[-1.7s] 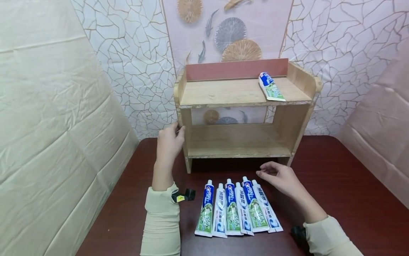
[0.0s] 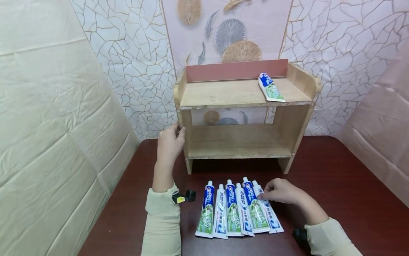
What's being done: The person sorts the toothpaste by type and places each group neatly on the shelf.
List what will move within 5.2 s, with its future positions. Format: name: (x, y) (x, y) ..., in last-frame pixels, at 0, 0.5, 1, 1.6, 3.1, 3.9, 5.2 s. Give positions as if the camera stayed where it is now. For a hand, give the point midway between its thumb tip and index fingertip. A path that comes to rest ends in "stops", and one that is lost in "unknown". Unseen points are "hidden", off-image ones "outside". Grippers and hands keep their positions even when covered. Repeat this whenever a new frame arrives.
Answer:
white toothpaste tube: (268, 209) (268, 209) (269, 208) (271, 206) (269, 198) (268, 192) (265, 181)
right hand: (265, 197) (265, 197) (265, 198) (267, 197) (265, 189) (264, 182) (262, 170)

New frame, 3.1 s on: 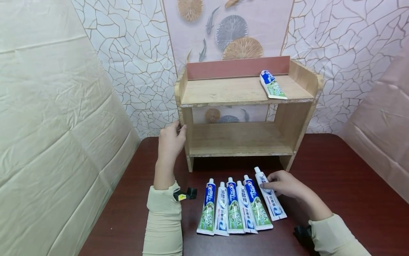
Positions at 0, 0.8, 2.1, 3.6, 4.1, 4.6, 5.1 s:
white toothpaste tube: (270, 196) (269, 189) (266, 179) (262, 169) (261, 166) (260, 163) (260, 161)
right hand: (266, 187) (265, 180) (263, 169) (260, 160) (259, 157) (259, 155) (258, 152)

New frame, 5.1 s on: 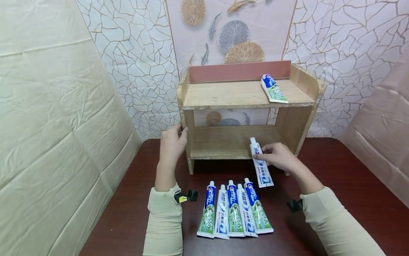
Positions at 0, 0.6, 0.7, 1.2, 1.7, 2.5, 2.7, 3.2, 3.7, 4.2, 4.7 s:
white toothpaste tube: (261, 164) (261, 160) (261, 159) (261, 156) (259, 154) (259, 151) (259, 151) (259, 150) stops
right hand: (259, 155) (261, 152) (261, 151) (261, 148) (260, 146) (260, 143) stops

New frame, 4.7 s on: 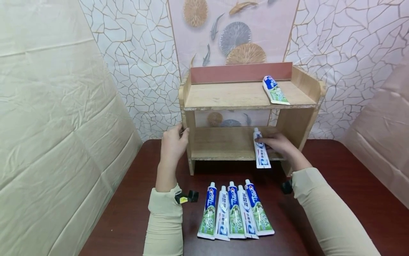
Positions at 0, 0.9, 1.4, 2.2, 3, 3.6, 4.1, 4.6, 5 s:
white toothpaste tube: (261, 149) (261, 143) (260, 142) stops
right hand: (261, 142) (262, 135) (262, 135) (262, 136) (268, 136) (269, 138) (268, 140) stops

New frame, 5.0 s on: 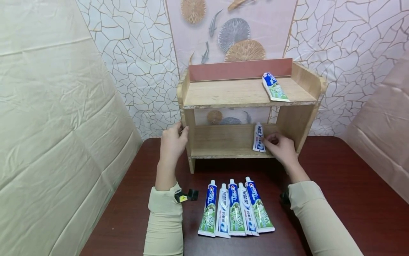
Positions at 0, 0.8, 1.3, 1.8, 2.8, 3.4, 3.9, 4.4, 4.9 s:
right hand: (268, 139) (270, 144) (265, 161) (264, 195) (259, 201) stops

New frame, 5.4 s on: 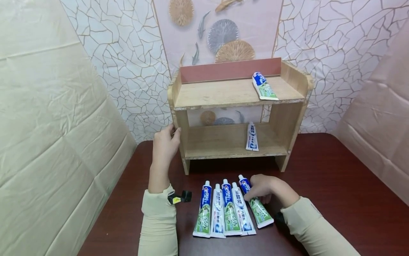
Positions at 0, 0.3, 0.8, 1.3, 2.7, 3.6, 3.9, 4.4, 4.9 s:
blue and green Crest toothpaste tube: (254, 202) (254, 198) (254, 193) (251, 191) (248, 182) (246, 177) (246, 176) stops
right hand: (253, 197) (252, 194) (252, 190) (251, 188) (251, 180) (249, 175) stops

